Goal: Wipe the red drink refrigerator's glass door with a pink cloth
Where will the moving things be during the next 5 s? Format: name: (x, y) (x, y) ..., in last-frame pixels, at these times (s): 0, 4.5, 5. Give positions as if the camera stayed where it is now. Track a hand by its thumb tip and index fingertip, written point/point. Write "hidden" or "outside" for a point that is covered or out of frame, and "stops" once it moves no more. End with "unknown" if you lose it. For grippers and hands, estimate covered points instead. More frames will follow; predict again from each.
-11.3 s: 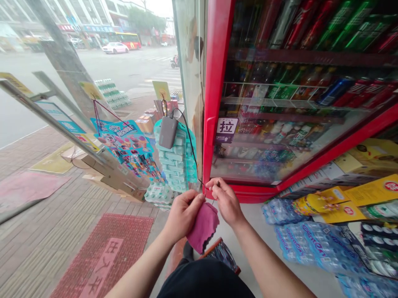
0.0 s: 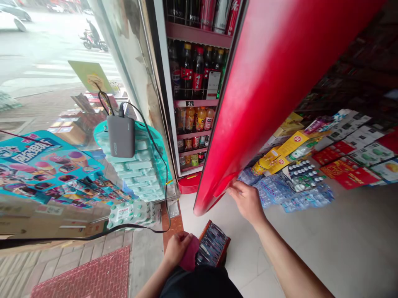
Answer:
pink cloth: (190, 253) (229, 203) (232, 202)
red-framed glass refrigerator door: (289, 83) (273, 173) (270, 175)
left hand: (192, 234)/(191, 241) (229, 197)/(228, 201) (232, 197)/(231, 200)
right hand: (226, 187)/(225, 191) (236, 227)/(238, 225) unknown

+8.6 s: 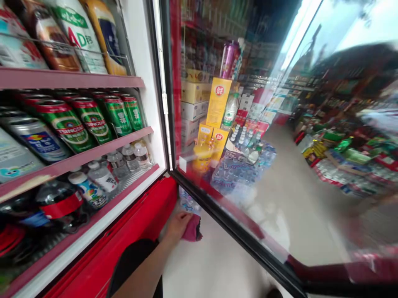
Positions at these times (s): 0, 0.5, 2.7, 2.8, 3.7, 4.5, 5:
pink cloth: (196, 275) (179, 265) (237, 213) (230, 193) (238, 94) (208, 78) (182, 64)

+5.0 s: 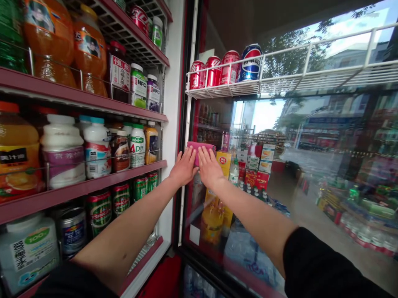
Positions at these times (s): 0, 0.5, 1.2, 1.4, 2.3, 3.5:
pink cloth: (201, 152) (199, 163) (204, 152) (203, 146) (236, 153) (248, 156)
left hand: (197, 168)/(196, 151) (195, 180)/(194, 162) (199, 165)/(200, 149) (200, 161)/(200, 144) (236, 170)/(234, 150) (248, 174)/(245, 153)
right hand: (198, 168)/(197, 152) (194, 181)/(193, 165) (201, 167)/(200, 150) (202, 161)/(200, 145) (237, 172)/(234, 152) (246, 177)/(246, 154)

